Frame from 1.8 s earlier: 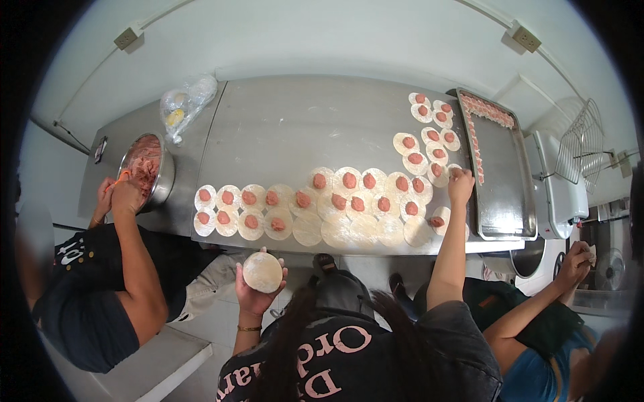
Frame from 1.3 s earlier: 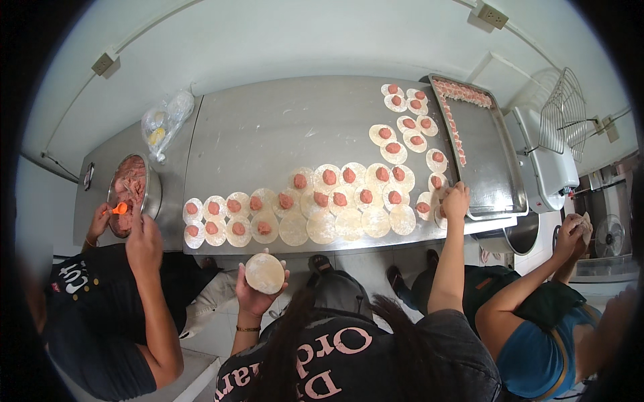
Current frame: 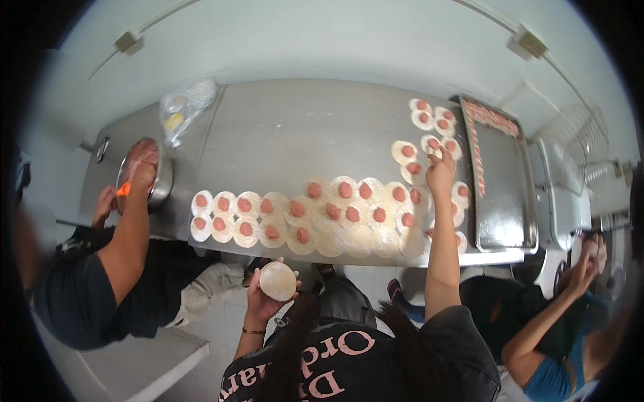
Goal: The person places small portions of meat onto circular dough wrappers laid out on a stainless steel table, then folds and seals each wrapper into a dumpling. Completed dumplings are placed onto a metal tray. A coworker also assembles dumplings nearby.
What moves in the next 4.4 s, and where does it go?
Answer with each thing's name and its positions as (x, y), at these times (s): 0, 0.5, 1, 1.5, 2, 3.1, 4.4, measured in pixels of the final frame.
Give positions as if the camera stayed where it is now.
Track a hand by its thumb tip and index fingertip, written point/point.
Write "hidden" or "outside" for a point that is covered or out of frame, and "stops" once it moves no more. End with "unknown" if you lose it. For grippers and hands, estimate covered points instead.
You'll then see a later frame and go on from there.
stack of round dough wrappers: (278, 280) (247, 258) (229, 284) (230, 296) (236, 292) (229, 331) (265, 328)
round dough wrapper: hidden hidden hidden hidden (247, 271) (246, 99) (234, 94)
left hand: (255, 266)/(283, 260) (231, 257)/(247, 239) (216, 284)/(227, 267) (214, 295)/(227, 279) (232, 298)/(237, 273) (222, 339)/(222, 322) (248, 324)/(263, 312)
right hand: (430, 167)/(428, 156) (251, 267)/(246, 257) (243, 291)/(236, 286) (246, 307)/(235, 302) (254, 257)/(247, 252) (242, 107)/(244, 95) (322, 274)/(322, 265)

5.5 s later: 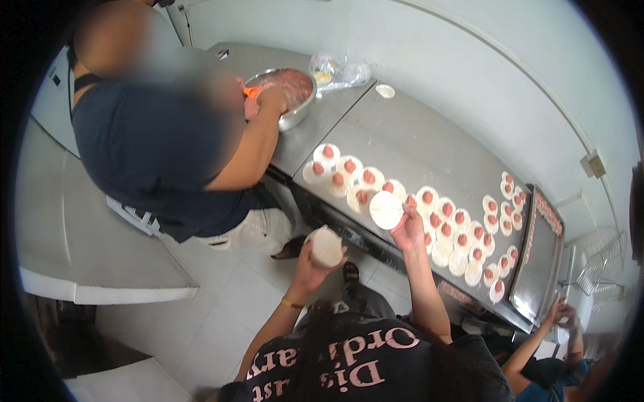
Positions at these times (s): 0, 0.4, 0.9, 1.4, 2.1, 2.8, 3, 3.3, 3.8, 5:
stack of round dough wrappers: (326, 247) (286, 264) (292, 266) (288, 267) (314, 251) (337, 265) (334, 258) (328, 257) (302, 262) (312, 285)
round dough wrapper: (385, 210) (407, 103) (400, 102) stops
round dough wrapper: hidden hidden hidden hidden hidden hidden (356, 254) (407, 179) (410, 108) (413, 105)
left hand: (308, 240)/(327, 230) (266, 261)/(284, 252) (275, 264)/(285, 254) (270, 262)/(283, 253) (302, 247)/(321, 240) (330, 258)/(341, 245) (325, 252)/(338, 240) (314, 251)/(330, 240) (290, 256)/(299, 247) (300, 278)/(319, 270)
right hand: (403, 203)/(396, 194) (417, 104)/(416, 102) (395, 117)/(399, 107) (396, 112)/(403, 102) (319, 259)/(317, 249) (356, 262)/(353, 258) (375, 247)/(369, 240) (417, 178)/(419, 167) (407, 119)/(411, 110) (316, 289)/(315, 278)

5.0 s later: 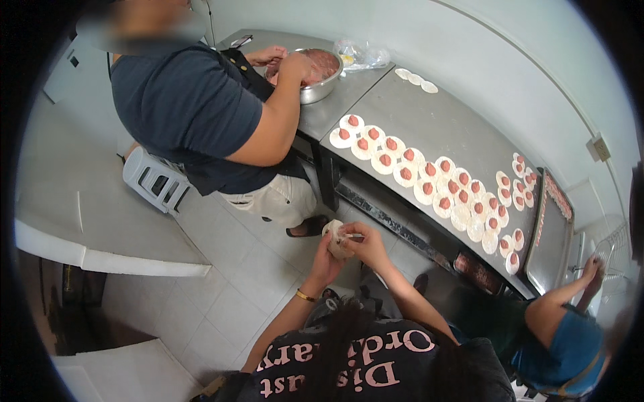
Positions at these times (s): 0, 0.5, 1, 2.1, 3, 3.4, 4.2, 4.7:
stack of round dough wrappers: (337, 239) (342, 246) (345, 251) (314, 215) (329, 216) (338, 191) (367, 154) (341, 185)
round dough wrapper: hidden hidden (354, 249) (443, 92) (439, 101) (442, 94) stops
round dough wrapper: hidden hidden hidden hidden hidden hidden (391, 143) (457, 101)
left hand: (326, 231)/(345, 226) (336, 242)/(348, 234) (336, 244)/(348, 238) (300, 210)/(314, 205) (315, 210)/(326, 206) (318, 183)/(336, 180) (358, 147)/(367, 143) (329, 178)/(340, 175)
right hand: (342, 242)/(341, 232) (352, 252)/(350, 247) (368, 238)/(364, 237) (449, 97)/(454, 93) (431, 109)/(440, 104) (396, 109)/(398, 101) (407, 136)/(400, 132) (458, 106)/(464, 103)

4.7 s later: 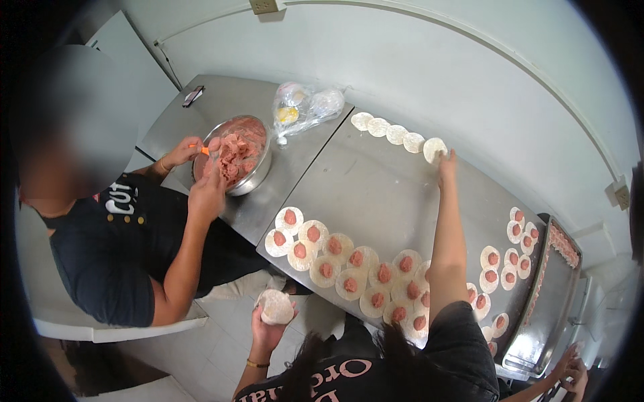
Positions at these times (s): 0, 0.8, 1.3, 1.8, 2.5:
stack of round dough wrappers: (275, 307) (291, 356) (316, 381) (320, 357) (281, 306)
round dough wrapper: (435, 151) (434, 169) (434, 169) (434, 169) (433, 154)
left hand: (258, 304)/(275, 291) (282, 353)/(296, 343) (308, 375)/(325, 372) (316, 354)/(334, 350) (266, 301)/(284, 287)
right hand: (439, 153)/(447, 146) (495, 309)/(509, 300) (330, 392)/(332, 385) (325, 370)/(325, 366) (427, 168)/(439, 158)

